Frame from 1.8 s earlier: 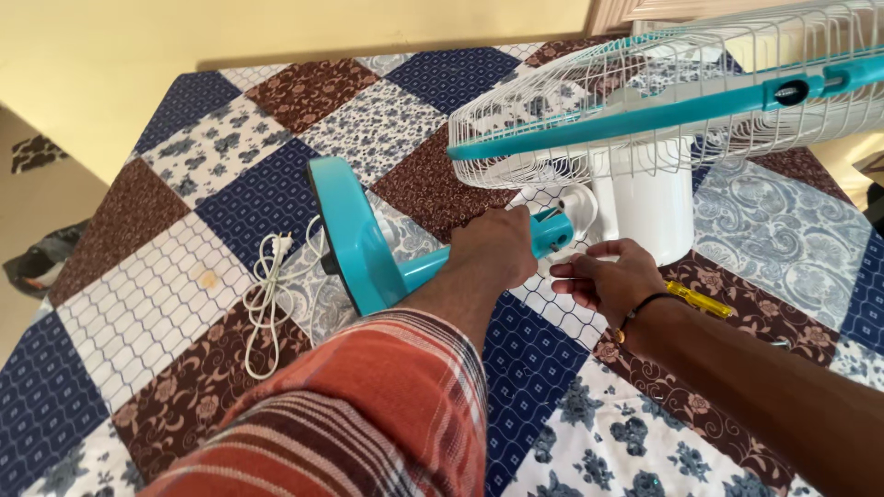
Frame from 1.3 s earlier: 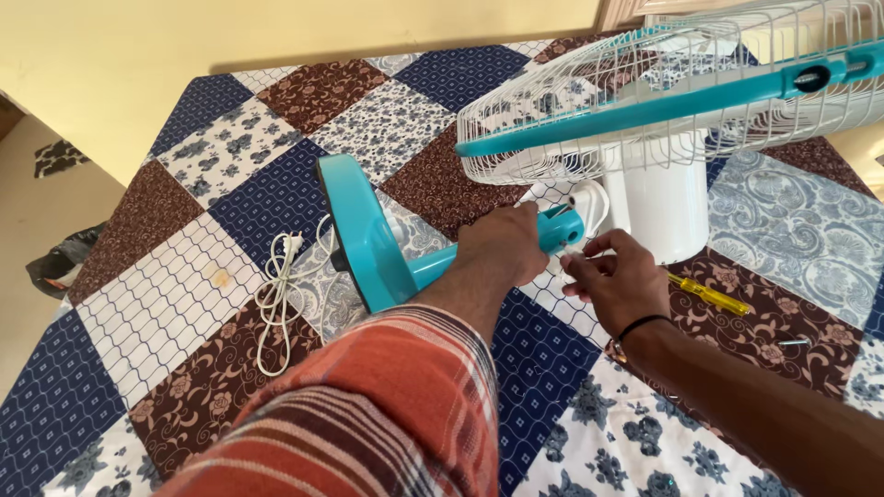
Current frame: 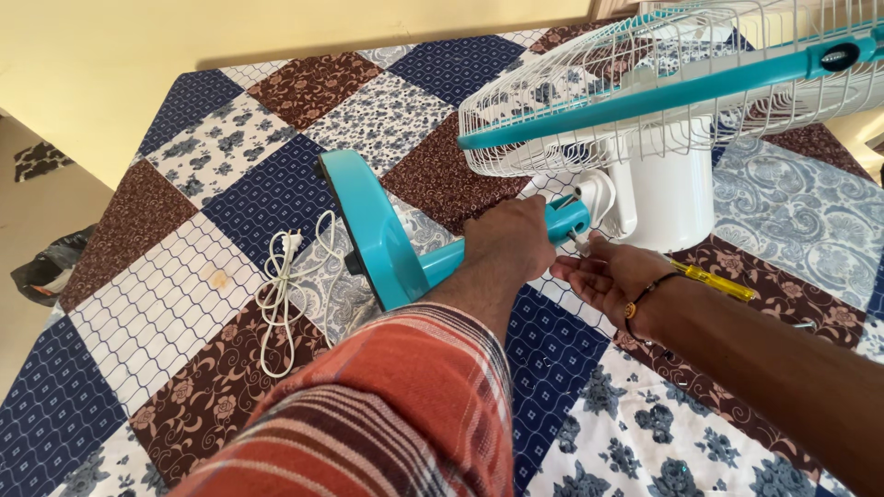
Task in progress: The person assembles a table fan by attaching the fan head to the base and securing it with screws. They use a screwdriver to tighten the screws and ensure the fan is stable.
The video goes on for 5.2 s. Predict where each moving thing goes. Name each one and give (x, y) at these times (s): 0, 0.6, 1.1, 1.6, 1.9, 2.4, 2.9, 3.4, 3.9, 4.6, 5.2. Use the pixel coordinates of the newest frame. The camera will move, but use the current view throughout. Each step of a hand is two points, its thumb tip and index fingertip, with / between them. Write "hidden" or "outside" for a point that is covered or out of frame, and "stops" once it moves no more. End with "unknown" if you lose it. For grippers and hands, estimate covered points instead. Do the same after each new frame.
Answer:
teal and white table fan: (590, 191) (589, 184) (564, 182) stops
yellow-handled screwdriver: (704, 277) (704, 277) (704, 277) (704, 277) (704, 277) (704, 277) (709, 276) (733, 261) (720, 237) (420, 177) (373, 146)
left hand: (543, 254)/(535, 220) (553, 236)/(530, 203) (624, 257)/(603, 220) (711, 260)/(669, 221) (705, 308)/(653, 271) (700, 353)/(642, 306) (689, 305)/(632, 263) (649, 190)/(622, 166) (625, 191)/(601, 190) (174, 204)/(171, 171) (210, 194)/(209, 161)
right hand: (597, 237)/(578, 255) (625, 250)/(608, 264) (743, 278)/(725, 286) (814, 272)/(786, 280) (814, 260)/(802, 258) (730, 294)/(707, 266) (715, 304)/(705, 276) (737, 276)/(727, 274) (729, 251)/(715, 255) (472, 191)/(461, 193) (437, 153)/(430, 159)

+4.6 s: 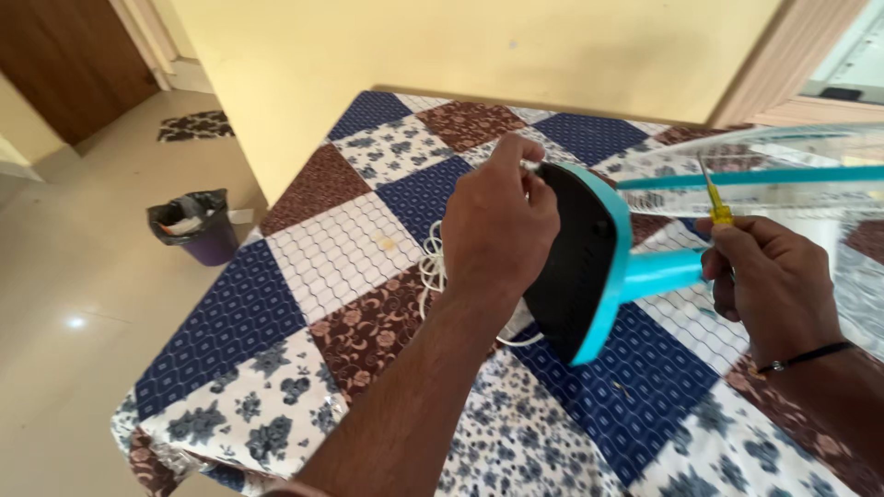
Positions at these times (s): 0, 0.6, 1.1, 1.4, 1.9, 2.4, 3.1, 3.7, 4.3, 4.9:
teal and white table fan: (691, 242) (691, 242) (691, 242) (691, 242) (691, 242) (691, 242) (802, 283) (790, 264) (785, 269) (776, 269)
yellow-handled screwdriver: (718, 207) (706, 180) (705, 190) (633, 244) (510, 325) (467, 286) (494, 248) (499, 294) (512, 299) (518, 299)
left hand: (539, 179)/(538, 158) (534, 181)/(532, 159) (532, 184)/(538, 161) (520, 216)/(530, 194) (518, 321)/(525, 345) (476, 300)/(487, 310) (519, 258)/(532, 274) (502, 307)/(507, 309) (510, 313)/(514, 308) (521, 315)/(519, 307)
right hand: (725, 232)/(702, 233) (713, 195)/(690, 200) (713, 215)/(712, 221) (653, 276)/(659, 280) (517, 346)/(525, 354) (539, 351)/(553, 332) (645, 294)/(722, 246) (608, 262)/(698, 213) (626, 255)/(678, 233) (620, 254)/(670, 231)

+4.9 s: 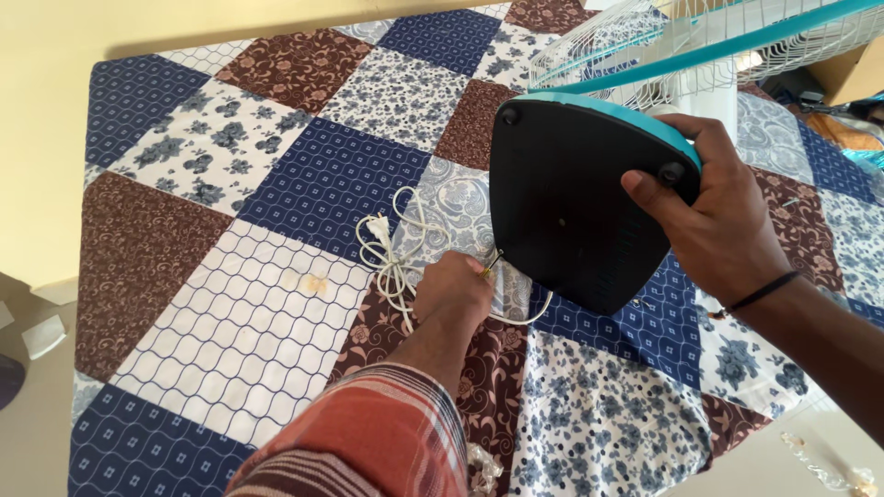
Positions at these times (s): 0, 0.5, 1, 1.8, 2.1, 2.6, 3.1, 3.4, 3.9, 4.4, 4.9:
teal and white table fan: (644, 127) (638, 119) (643, 119) (650, 119) (644, 115) (652, 124) (672, 131) (661, 138) (634, 166) (628, 166) (625, 168)
yellow-handled screwdriver: (486, 271) (484, 265) (483, 266) (468, 291) (478, 280) (455, 246) (453, 256) (457, 263) (475, 275) (477, 273) (479, 266)
left hand: (490, 284)/(477, 275) (484, 270)/(481, 277) (480, 271)/(481, 270) (503, 288)/(498, 263) (469, 293)/(461, 271) (455, 266)/(441, 252) (455, 264)/(444, 269) (464, 272)/(455, 272) (483, 292)/(472, 279) (484, 286)/(478, 277) (481, 264)/(476, 278)

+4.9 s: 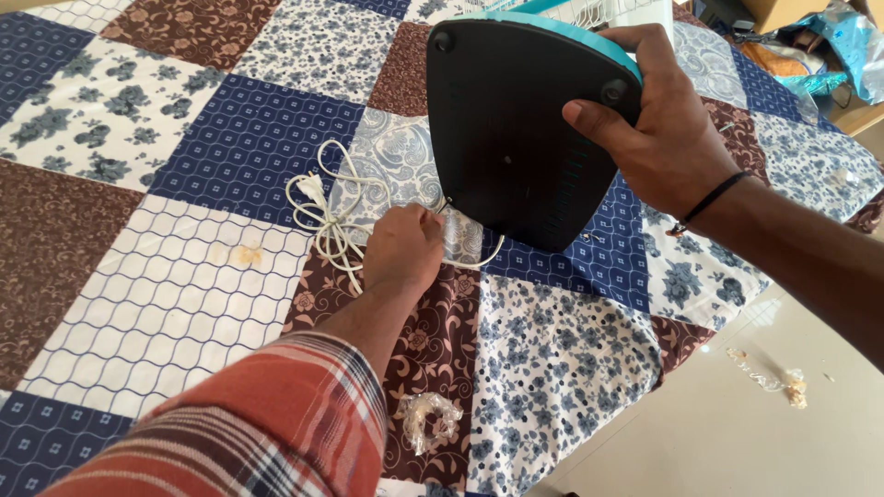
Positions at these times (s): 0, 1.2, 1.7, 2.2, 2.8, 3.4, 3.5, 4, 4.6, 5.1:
teal and white table fan: (566, 90) (568, 66) (597, 39) (621, 33) (621, 33) (621, 33) (621, 33) (663, 63) (650, 24) (625, 26)
yellow-handled screwdriver: (434, 221) (432, 214) (403, 204) (418, 153) (545, 264) (714, 209) (711, 202) (698, 168) (687, 151) (668, 154)
left hand: (435, 219)/(432, 234) (444, 217)/(424, 221) (405, 201)/(394, 211) (410, 117)/(408, 125) (455, 285)/(462, 292) (533, 175)/(477, 149) (557, 107)/(472, 87) (556, 55)/(413, 78) (508, 23)/(440, 41) outside
right hand: (567, 111)/(595, 53) (572, 103)/(599, 51) (574, 104)/(606, 51) (605, 109)/outside (580, 305)/(557, 297) (714, 229)/(700, 229) (713, 219)/(696, 221) (701, 175)/(691, 184) (695, 158)/(683, 166) (681, 161)/(670, 167)

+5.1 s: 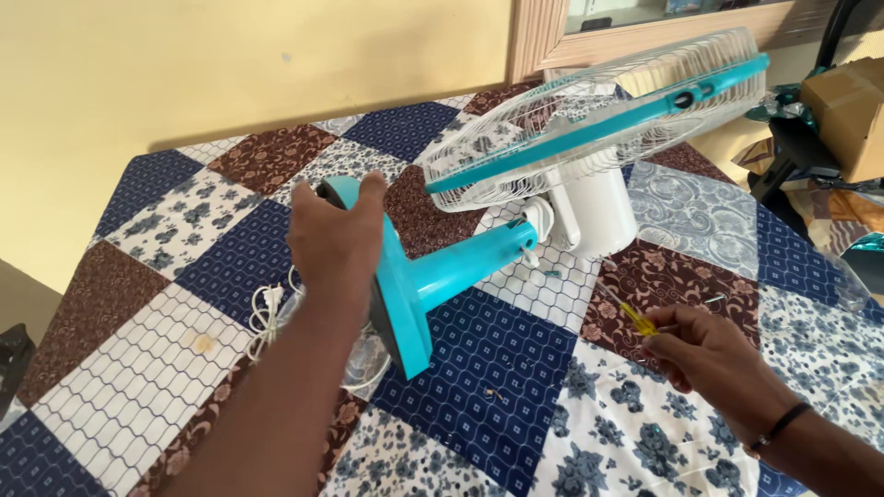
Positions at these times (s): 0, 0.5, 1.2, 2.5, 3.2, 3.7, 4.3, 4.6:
yellow-handled screwdriver: (638, 320) (612, 291) (578, 262) (566, 264) (562, 258) (559, 257) (579, 247) (573, 254)
left hand: (374, 178)/(325, 186) (524, 293)/(511, 249) (506, 265)/(510, 225) (526, 272)/(506, 234) (521, 268)/(508, 236) (520, 266)/(512, 234) (522, 272)/(502, 235) (523, 276)/(504, 229)
right hand: (648, 331)/(642, 333) (613, 301)/(617, 305) (584, 265)/(589, 281) (567, 264)/(573, 280) (561, 256)/(571, 279) (563, 251)/(569, 266) (589, 254)/(600, 262) (584, 258)/(584, 265)

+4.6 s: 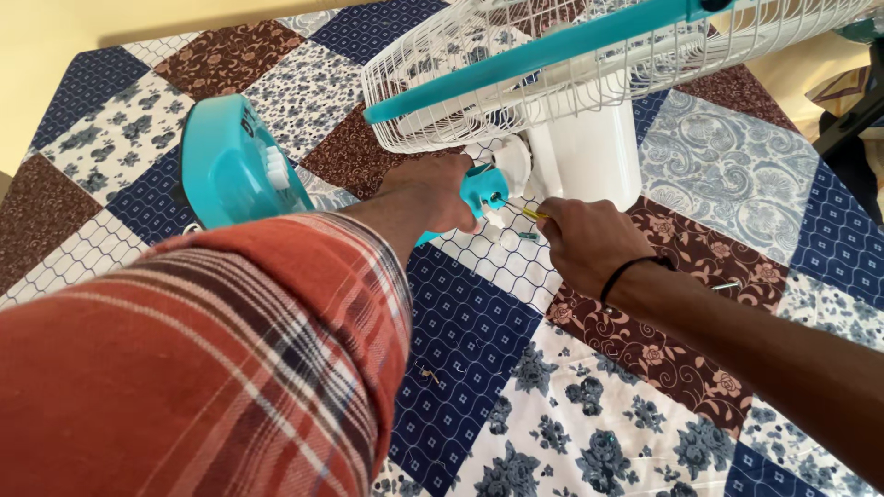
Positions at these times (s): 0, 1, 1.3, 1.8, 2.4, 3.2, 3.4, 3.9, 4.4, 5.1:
left hand: (470, 235)/(462, 174) (438, 226)/(461, 155) (438, 226)/(466, 156) (445, 219)/(455, 158) (449, 234)/(461, 157) (455, 251)/(465, 165) (455, 258)/(465, 162) (450, 260)/(464, 164) (440, 225)/(457, 158) (446, 214)/(447, 171)
right hand: (543, 222)/(546, 229) (535, 222)/(539, 224) (537, 236)/(539, 227) (532, 235)/(534, 223) (527, 229)/(528, 233) (529, 223)/(538, 217) (531, 220)/(538, 215) (532, 218)/(536, 215) (533, 210)/(531, 216) (532, 217)/(520, 228)

